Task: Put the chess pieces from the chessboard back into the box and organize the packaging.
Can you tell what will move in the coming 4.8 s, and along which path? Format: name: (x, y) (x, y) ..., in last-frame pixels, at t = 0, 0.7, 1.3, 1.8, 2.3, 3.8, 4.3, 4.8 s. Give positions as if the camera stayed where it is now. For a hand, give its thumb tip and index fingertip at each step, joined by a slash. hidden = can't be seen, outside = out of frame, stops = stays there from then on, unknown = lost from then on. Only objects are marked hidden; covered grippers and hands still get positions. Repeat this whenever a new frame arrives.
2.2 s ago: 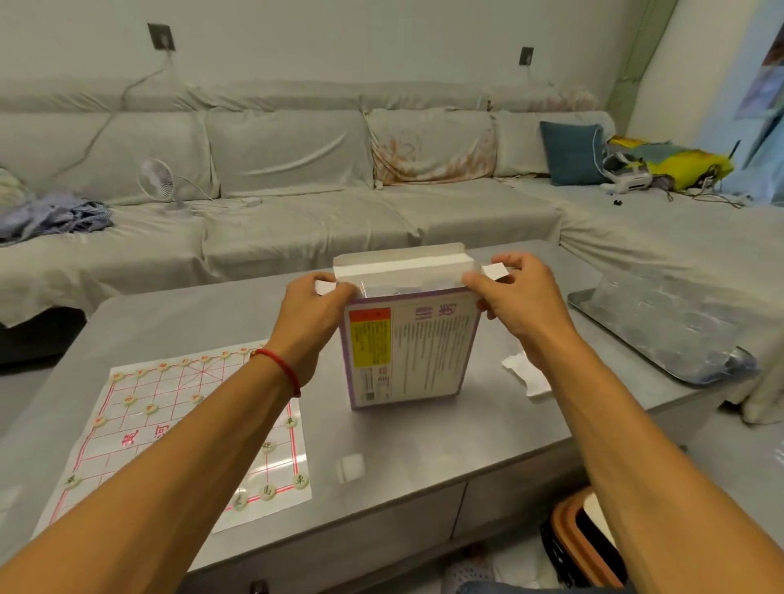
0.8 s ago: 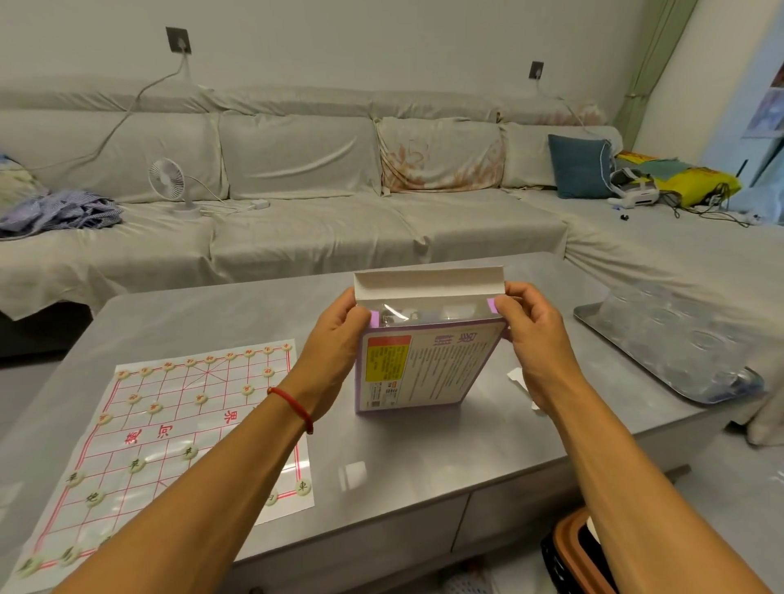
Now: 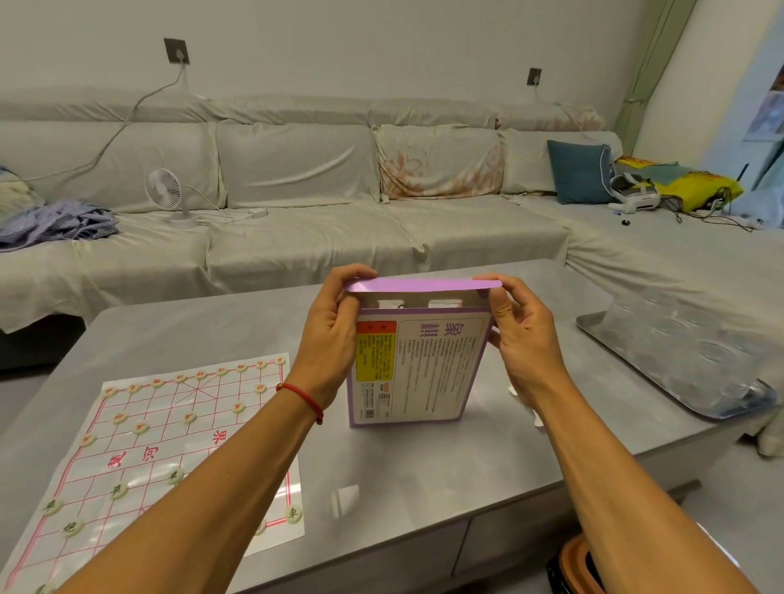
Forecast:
purple chess box: (418, 358) (415, 357) (416, 357) (415, 357) (414, 358) (411, 359) (439, 317) (450, 305)
clear plastic wrapper: hidden hidden hidden hidden hidden (512, 331) (522, 318) (536, 322)
left hand: (352, 287)/(373, 277) (357, 290)/(375, 287) (359, 294)/(374, 292) (361, 296)/(370, 291) (364, 301)/(374, 291) (406, 402)/(404, 376) (440, 349)/(439, 327) (453, 335)/(450, 315)
right hand: (493, 288)/(477, 282) (494, 284)/(479, 275) (489, 296)/(480, 279) (489, 300)/(479, 283) (480, 308)/(471, 284) (467, 367)/(466, 353) (505, 340)/(508, 323) (526, 341)/(522, 340)

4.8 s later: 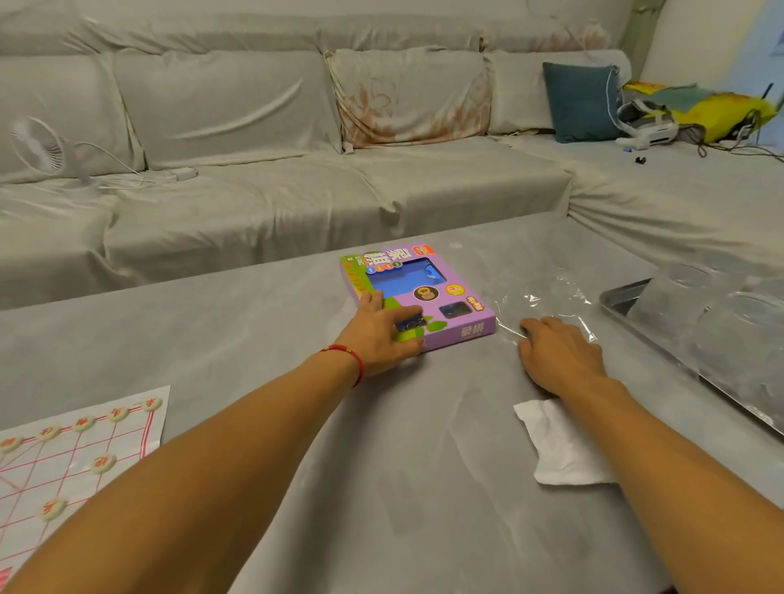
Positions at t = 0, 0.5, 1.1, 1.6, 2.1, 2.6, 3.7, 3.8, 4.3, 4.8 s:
clear plastic wrapper: (546, 310) (551, 309) (631, 312) (467, 411) (368, 476) (363, 534) (405, 572) (405, 572) outside outside
white paper tissue: (565, 442) (565, 442) (565, 442) (565, 442) (565, 442) (565, 442) (553, 443) (521, 458) outside outside
left hand: (424, 339)/(420, 307) (420, 353)/(421, 311) (478, 436)/(478, 381) (434, 376)/(357, 314) (327, 483)/(358, 475) (356, 489)/(336, 426) (379, 472)/(384, 477) (376, 451)/(381, 478) (316, 514)/(321, 482) outside
right hand: (532, 337)/(525, 333) (535, 335)/(539, 323) (652, 329)/(630, 306) (502, 419)/(478, 436) (392, 492)/(407, 401) (387, 525)/(379, 472) (541, 461)/(540, 444) (527, 465)/(521, 450) outside/(331, 555) outside

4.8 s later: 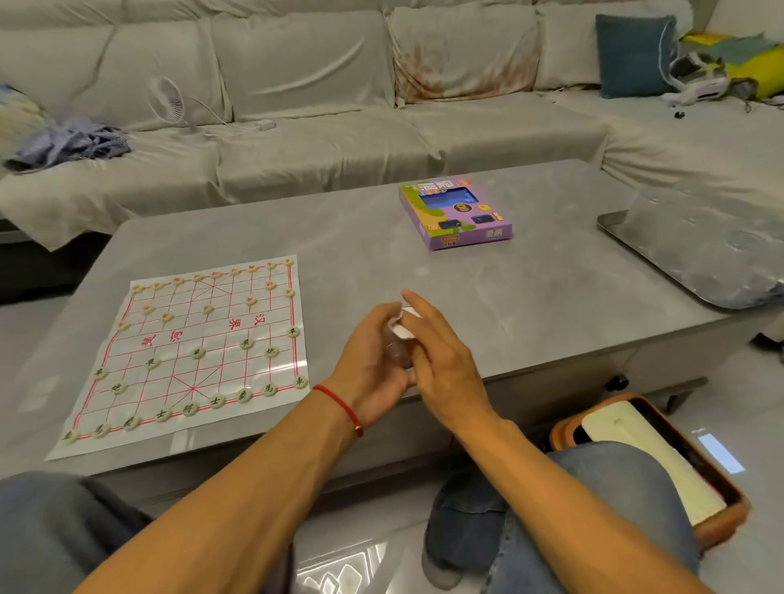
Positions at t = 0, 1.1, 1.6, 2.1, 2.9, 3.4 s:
clear plastic wrapper: (399, 347) (651, 490) (705, 485) (610, 456) (630, 482) hidden
white paper tissue: (403, 325) (681, 494) (739, 513) (624, 472) (623, 466) hidden
cream trash bin lid: (655, 459) (655, 450) (650, 446) (675, 447) (660, 445) (644, 442)
left hand: (404, 303)/(426, 311) (629, 442)/(618, 438) (613, 412)/(621, 401) (635, 399)/(655, 378) (605, 416)/(632, 393) (584, 440)/(608, 423)
right hand: (413, 339)/(395, 304) (656, 495)/(674, 475) (701, 503)/(735, 491) (615, 488)/(636, 463) (586, 473)/(610, 473) (636, 492)/(651, 470)

